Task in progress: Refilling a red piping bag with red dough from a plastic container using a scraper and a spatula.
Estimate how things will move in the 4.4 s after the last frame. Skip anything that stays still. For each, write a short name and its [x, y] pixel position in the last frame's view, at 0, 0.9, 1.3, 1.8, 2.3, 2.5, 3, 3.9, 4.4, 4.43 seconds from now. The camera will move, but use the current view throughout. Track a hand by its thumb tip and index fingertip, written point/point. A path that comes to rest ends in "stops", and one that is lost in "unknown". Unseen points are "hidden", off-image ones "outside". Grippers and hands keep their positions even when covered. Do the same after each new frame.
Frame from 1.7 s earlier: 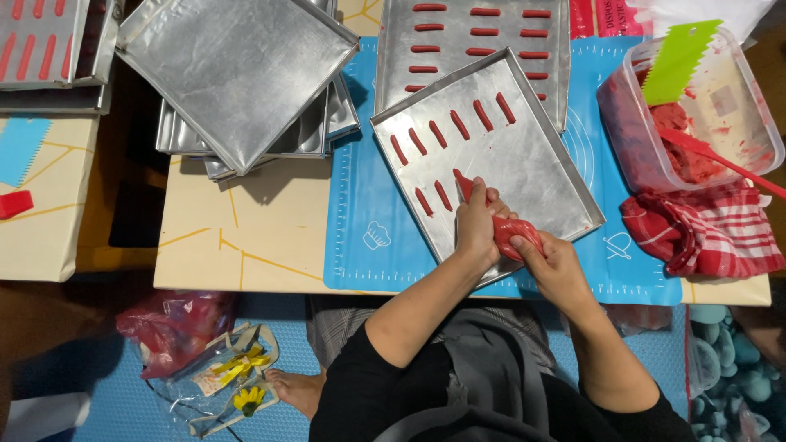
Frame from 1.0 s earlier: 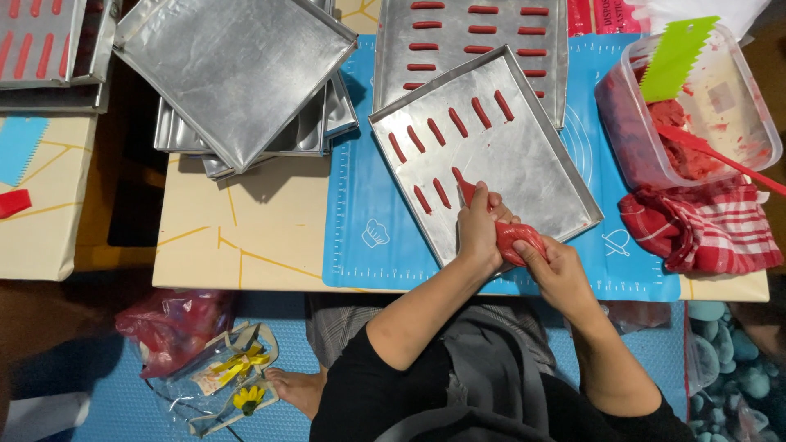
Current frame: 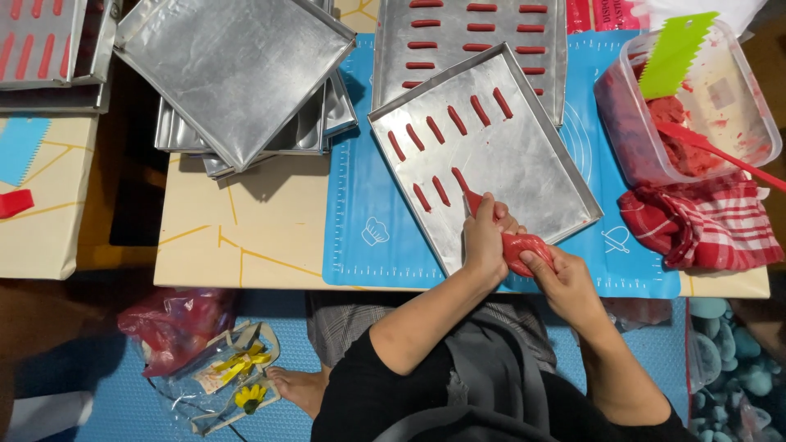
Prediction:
red piping bag: [517, 246] [520, 248] [522, 248] [533, 239] [527, 216] [527, 219] [532, 223] stops
left hand: [487, 194]/[498, 214] [488, 198]/[500, 215] [491, 201]/[503, 216] [570, 232]/[552, 225] [542, 189]/[541, 207] [525, 165]/[534, 202] [524, 161]/[520, 192] [524, 161]/[528, 184] [498, 169]/[512, 175] [497, 169]/[512, 175]
right hand: [518, 253]/[524, 276] [522, 254]/[528, 276] [525, 256]/[531, 280] [547, 263]/[548, 278] [514, 252]/[532, 250] [513, 253]/[527, 249] [531, 250]/[541, 245] [538, 245]/[546, 245] [535, 244]/[542, 241] [535, 244]/[541, 241]

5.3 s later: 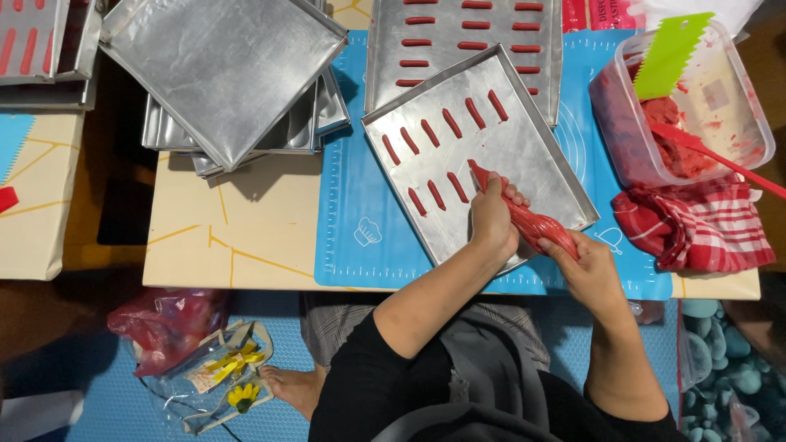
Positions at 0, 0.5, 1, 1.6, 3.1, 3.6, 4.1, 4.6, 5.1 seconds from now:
red piping bag: [529, 221] [531, 222] [534, 226] [539, 234] [547, 240] [559, 242] [553, 206] stops
left hand: [492, 172]/[503, 179] [494, 175]/[504, 180] [496, 177]/[508, 184] [500, 183]/[514, 194] [508, 202]/[521, 203] [513, 205]/[542, 208] [517, 162]/[534, 160] [505, 156]/[520, 161] [506, 159]/[521, 164]
right hand: [536, 244]/[541, 240] [539, 244]/[545, 241] [545, 247]/[550, 243] [550, 251]/[554, 249] [567, 261]/[564, 257] [592, 268]/[589, 262] [578, 231]/[579, 226] [568, 223]/[570, 221] [570, 225]/[571, 219]

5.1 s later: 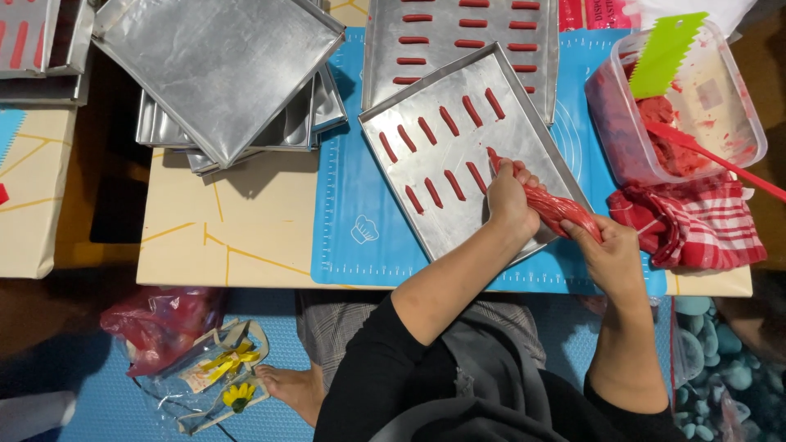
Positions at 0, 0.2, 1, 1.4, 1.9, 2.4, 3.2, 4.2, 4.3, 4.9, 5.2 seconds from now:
red piping bag: [548, 205] [549, 207] [555, 222] [560, 228] [564, 233] [566, 233] [577, 220] [569, 201] [576, 206] [571, 202] [569, 201]
left hand: [504, 159]/[519, 164] [506, 161]/[522, 165] [515, 176]/[527, 174] [515, 176]/[529, 179] [517, 177]/[536, 184] [520, 183]/[536, 187] [590, 208]/[593, 208] [543, 144]/[562, 157] [544, 143]/[564, 162] [531, 153]/[549, 162] [531, 152]/[546, 159]
right hand: [568, 225]/[569, 220] [570, 228]/[571, 222] [578, 244]/[580, 238] [580, 251]/[581, 245] [588, 255]/[586, 248] [588, 256]/[589, 251] [591, 254]/[591, 246] [592, 241]/[589, 231] [598, 239]/[596, 226] [574, 217]/[585, 202] [573, 217]/[584, 201]

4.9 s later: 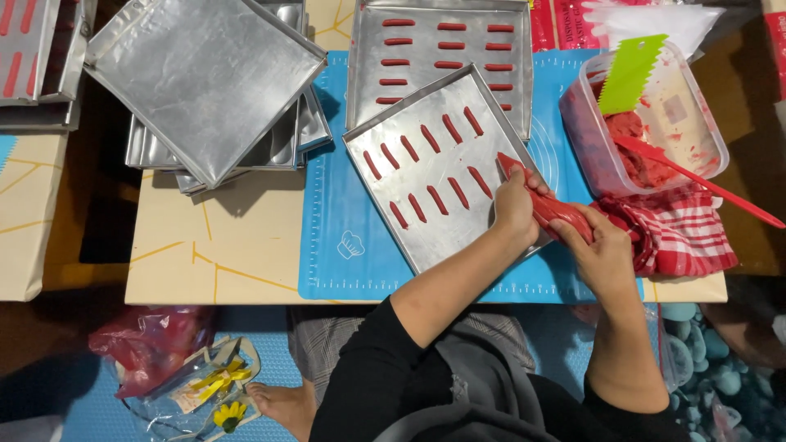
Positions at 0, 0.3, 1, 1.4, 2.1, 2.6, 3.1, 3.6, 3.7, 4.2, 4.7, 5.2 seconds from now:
red piping bag: [549, 209] [547, 208] [548, 211] [552, 213] [555, 221] [559, 226] [562, 231] [565, 233] [566, 239] [502, 239] [359, 248] [372, 238]
red spatula: [691, 176] [691, 176] [691, 176] [691, 176] [691, 176] [691, 176] [691, 176] [691, 176] [691, 176] [691, 176] [714, 173] [718, 177]
left hand: [510, 163]/[527, 172] [510, 163]/[525, 168] [507, 164]/[522, 170] [515, 167]/[526, 173] [517, 174]/[527, 181] [521, 179]/[532, 188] [521, 183]/[532, 191] [524, 188]/[535, 195] [529, 192]/[543, 201] [518, 237]/[508, 203] [382, 241]/[370, 227] [396, 232]/[383, 217]
right hand: [552, 224]/[562, 209] [552, 223]/[561, 208] [553, 222]/[562, 208] [563, 225]/[569, 210] [568, 233]/[575, 218] [571, 238]/[578, 221] [574, 240]/[580, 224] [574, 247]/[585, 228] [579, 258]/[591, 238] [624, 258]/[631, 239] [750, 215]/outside [752, 186]/[763, 184]

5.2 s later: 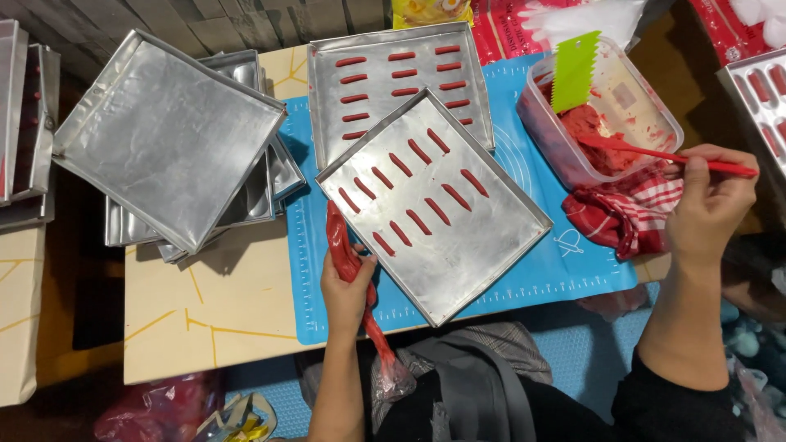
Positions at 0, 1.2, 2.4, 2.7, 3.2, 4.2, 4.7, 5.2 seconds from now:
red piping bag: [350, 270] [348, 258] [331, 260] [323, 258] [350, 259] stops
green serrated scraper: [575, 71] [575, 78] [633, 131] [627, 131] [649, 117] outside [659, 111] [647, 116]
red spatula: [663, 155] [608, 137] [608, 137] [608, 137] [608, 137] [633, 92] [536, 91] [542, 87]
left hand: [374, 259]/[359, 247] [364, 244]/[347, 228] [329, 237]/[325, 221] [333, 232]/[332, 213] [416, 202]/[410, 175] [627, 111]/[641, 94] [539, 84]/[533, 73] [544, 79]/[552, 71]
right hand: [696, 158]/[706, 154] [590, 70]/[579, 39] [682, 148]/[671, 132] [674, 143]/[664, 130] [685, 117]/[691, 104] outside [666, 140]/[682, 142] [682, 108]/[676, 93]

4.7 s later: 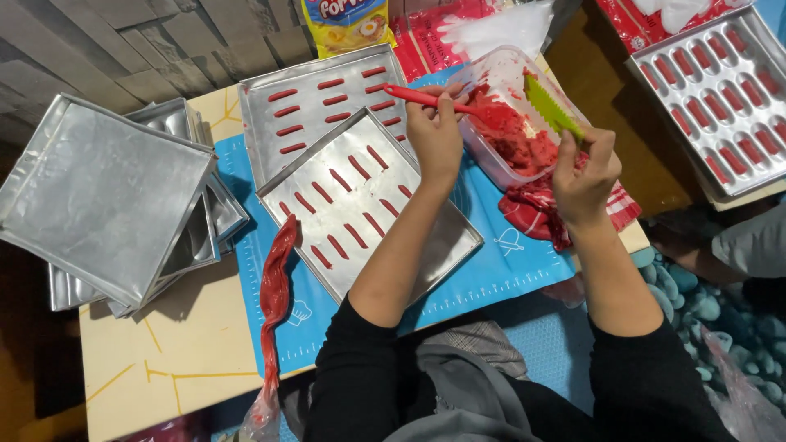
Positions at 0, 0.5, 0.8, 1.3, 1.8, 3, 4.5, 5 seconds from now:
green serrated scraper: [553, 109] [552, 112] [554, 108] [552, 90] [531, 113] [495, 121] [542, 106] [567, 101]
red spatula: [450, 104] [453, 100] [453, 102] [451, 104] [447, 111] [447, 124] [444, 119] [443, 110]
left hand: [447, 98]/[441, 89] [450, 94]/[457, 85] [451, 95]/[458, 87] [450, 99]/[456, 90] [447, 104]/[454, 94] [446, 115]/[454, 104] [437, 112]/[440, 103] [429, 106]/[432, 96]
right hand: [567, 133]/[579, 133] [581, 101]/[574, 88] [580, 94]/[577, 81] [581, 78]/[581, 68] [552, 112]/[562, 102] [504, 139]/[505, 114] [568, 105]/[572, 84] [594, 94]/[596, 73]

